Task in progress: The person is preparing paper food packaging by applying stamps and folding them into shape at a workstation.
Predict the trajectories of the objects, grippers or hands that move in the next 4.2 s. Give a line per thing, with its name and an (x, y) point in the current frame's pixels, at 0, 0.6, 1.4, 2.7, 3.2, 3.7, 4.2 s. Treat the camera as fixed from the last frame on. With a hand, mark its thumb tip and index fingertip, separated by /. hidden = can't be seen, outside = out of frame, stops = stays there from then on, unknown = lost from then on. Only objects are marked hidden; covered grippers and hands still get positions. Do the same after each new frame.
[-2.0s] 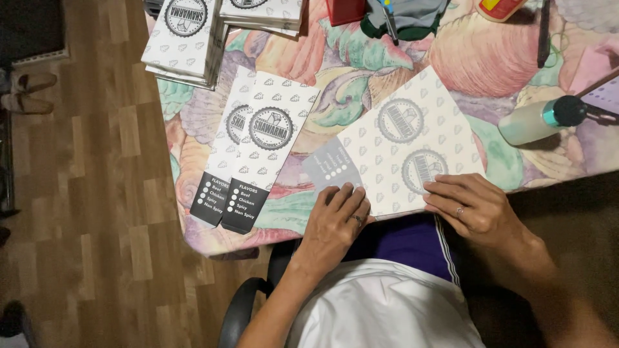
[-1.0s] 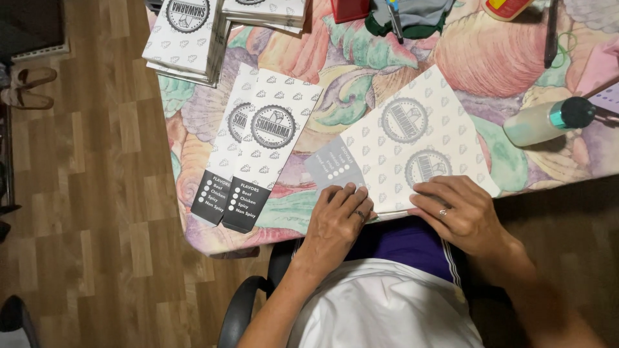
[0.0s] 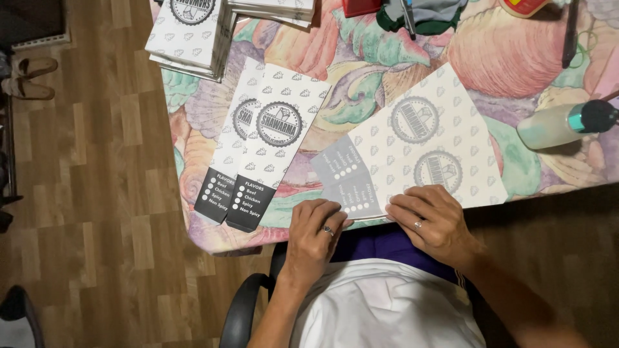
left hand: (349, 217)/(344, 216) (347, 214)/(340, 217) (346, 210)/(338, 215) (371, 220)/(370, 211) (365, 235)/(387, 207) (379, 230)/(396, 204) (376, 226)/(415, 200)
right hand: (392, 211)/(387, 210) (392, 208)/(392, 211) (390, 204)/(389, 204) (388, 205)/(393, 204) (425, 201)/(428, 200) (424, 199)/(427, 197) (432, 197)/(447, 197)

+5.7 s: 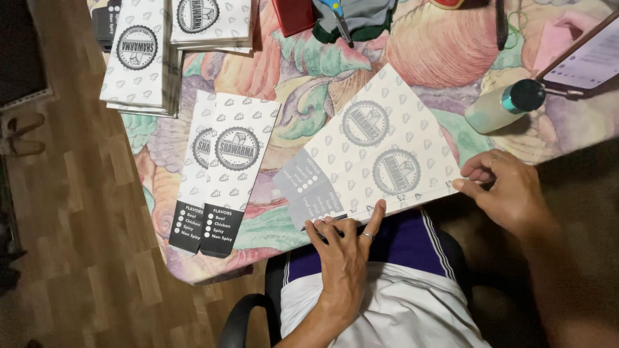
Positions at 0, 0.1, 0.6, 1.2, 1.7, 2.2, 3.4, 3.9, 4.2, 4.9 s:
frosted bottle with teal cap: (503, 106) (503, 106) (500, 112) (477, 184) (463, 184) (434, 199) (356, 219) (375, 225) (322, 232) (256, 227)
left hand: (330, 233)/(383, 203) (334, 232)/(383, 202) (337, 232)/(383, 201) (337, 234)/(383, 200) (340, 237)/(356, 211) (360, 236)/(350, 210) (388, 261)/(325, 210) (373, 232)/(349, 212) (334, 239)/(302, 221) (275, 226)/(220, 245)
right hand: (458, 184)/(465, 176) (478, 180)/(477, 170) (472, 127)/(511, 106) (454, 196)/(470, 163) (442, 199)/(455, 166) (416, 213)/(420, 178) (339, 235)/(341, 198) (389, 216)/(383, 210) (379, 213)/(378, 208) (376, 222)/(374, 209)

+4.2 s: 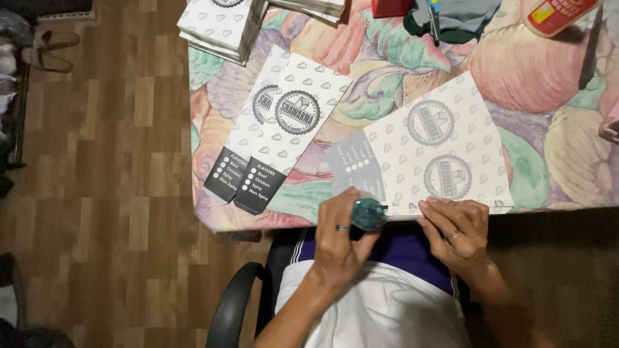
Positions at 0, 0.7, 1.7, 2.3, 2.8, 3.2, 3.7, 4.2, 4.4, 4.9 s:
frosted bottle with teal cap: (368, 213) (302, 191) stops
printed shawarma paper wrapper: (425, 157) (426, 156) (424, 153) (425, 150) (428, 137) (423, 141) (419, 143) (428, 164) stops
left hand: (380, 221)/(356, 195) (321, 195)/(273, 195) (366, 210)/(372, 208) (399, 227)/(390, 208) (404, 226)/(388, 207) (406, 211)/(393, 179) (407, 212)/(391, 179) (408, 214)/(391, 181) (403, 211)/(388, 189) (381, 174)/(382, 171)
right hand: (419, 212)/(422, 206) (416, 219)/(420, 205) (419, 204)/(417, 199) (428, 198)/(433, 193) (416, 185)/(417, 179) (404, 175)/(415, 177) (407, 94)/(407, 88) (413, 177)/(419, 171) (412, 192)/(409, 183) (407, 184)/(406, 183)

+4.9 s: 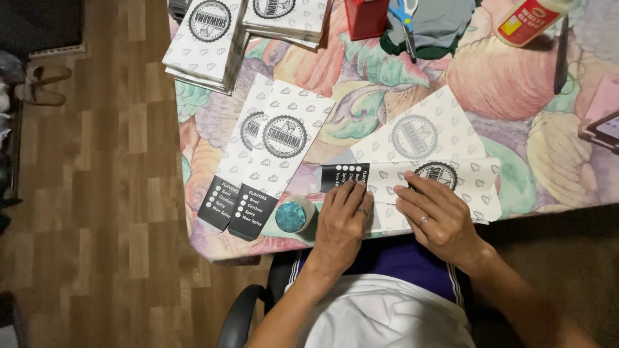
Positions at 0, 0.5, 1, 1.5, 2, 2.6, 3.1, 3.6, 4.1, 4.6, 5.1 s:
frosted bottle with teal cap: (295, 215) (295, 215) (295, 215) (295, 215) (295, 215) (295, 215) (295, 215) (295, 215) (295, 215) (401, 175) (342, 161)
left hand: (370, 195)/(371, 193) (366, 200)/(369, 193) (365, 202)/(367, 193) (363, 204)/(375, 193) (364, 204)/(369, 202) (413, 242)/(409, 198) (358, 202)/(360, 193) (352, 201)/(362, 189) (389, 232)/(379, 199) (383, 226)/(391, 196) (370, 227)/(390, 205)
right hand: (396, 204)/(395, 202) (461, 221)/(457, 215) (462, 223)/(457, 216) (463, 227)/(444, 213) (451, 225)/(432, 210) (422, 237)/(415, 207) (432, 218)/(421, 207) (433, 218)/(417, 209) (347, 230)/(341, 191) (393, 199)/(390, 158) (335, 188)/(333, 146)

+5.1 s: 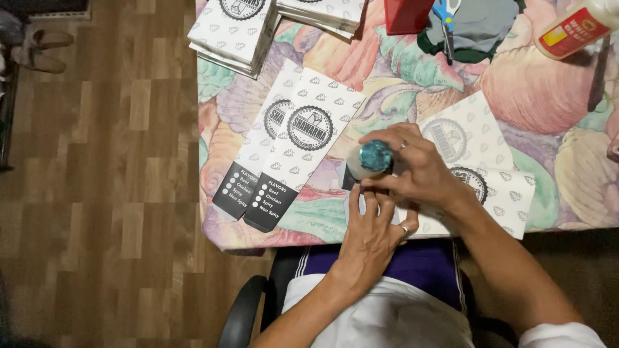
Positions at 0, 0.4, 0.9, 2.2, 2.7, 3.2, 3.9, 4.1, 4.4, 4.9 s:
frosted bottle with teal cap: (370, 159) (465, 155) (564, 163) (561, 165) (560, 162) (383, 160) (547, 168) (423, 169) (382, 166) (573, 176)
left hand: (389, 230)/(412, 209) (392, 220)/(415, 204) (421, 250)/(419, 201) (376, 213)/(384, 224) (397, 235)/(435, 212) (400, 240)/(435, 214) (401, 237)/(437, 212) (414, 238)/(437, 216) (426, 243)/(431, 215) (401, 210)/(428, 199)
right hand: (362, 187)/(365, 144) (452, 182)/(466, 142) (538, 178)/(590, 139) (488, 234)/(490, 231) (531, 179)/(567, 150) (372, 187)/(378, 143) (512, 190)/(541, 158) (408, 192)/(420, 154) (380, 189)/(389, 149) (547, 179)/(584, 160)

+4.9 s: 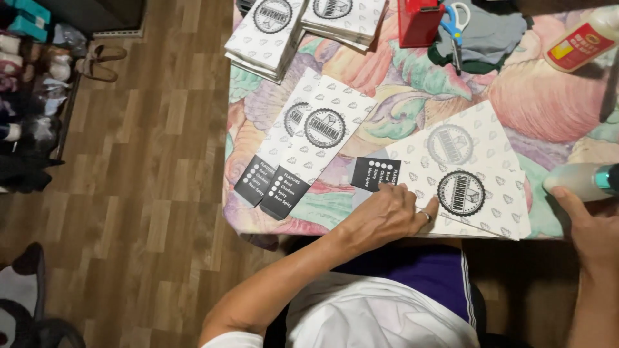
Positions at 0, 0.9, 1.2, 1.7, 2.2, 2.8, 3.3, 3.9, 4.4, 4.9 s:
printed shawarma paper wrapper: (440, 189) (330, 138) stops
printed shawarma paper wrapper: (444, 159) (444, 159) (454, 173) stops
left hand: (409, 206)/(434, 197) (382, 204)/(380, 195) (417, 221)/(412, 218) (418, 220)/(412, 218) (417, 222)/(411, 219) (417, 223)/(412, 218) (415, 223)/(412, 217) (414, 222)/(413, 218) (416, 220)/(412, 221) (422, 220)/(413, 219)
right hand: (561, 186)/(599, 168) (513, 227)/(534, 217) (471, 239)/(479, 223) (475, 234)/(478, 224) (477, 234)/(476, 222) (481, 232)/(476, 222) (480, 233)/(477, 222) (474, 227)/(474, 223) (460, 224)/(461, 220) (432, 224)/(430, 221)

